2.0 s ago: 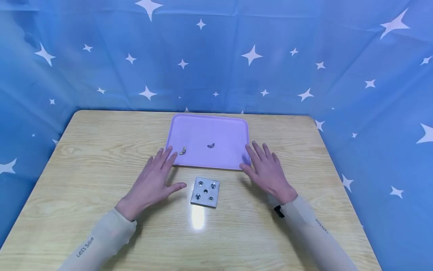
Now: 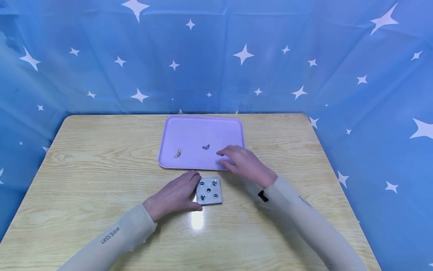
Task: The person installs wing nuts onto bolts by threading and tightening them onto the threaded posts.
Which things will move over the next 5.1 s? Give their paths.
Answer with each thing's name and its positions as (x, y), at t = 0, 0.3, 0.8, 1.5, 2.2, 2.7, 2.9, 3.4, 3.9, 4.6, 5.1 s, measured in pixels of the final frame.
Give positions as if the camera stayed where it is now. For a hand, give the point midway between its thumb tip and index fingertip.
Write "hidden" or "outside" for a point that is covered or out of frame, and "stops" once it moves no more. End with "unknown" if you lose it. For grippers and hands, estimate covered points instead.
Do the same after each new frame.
square metal plate with bolts: (209, 190) (209, 190) (211, 190) (213, 191) (217, 192) stops
small metal wing nut: (206, 147) (206, 147) (206, 149) (223, 154) (228, 176) (224, 182) stops
right hand: (223, 159) (214, 145) (211, 149) (226, 155) (232, 177) (229, 183) stops

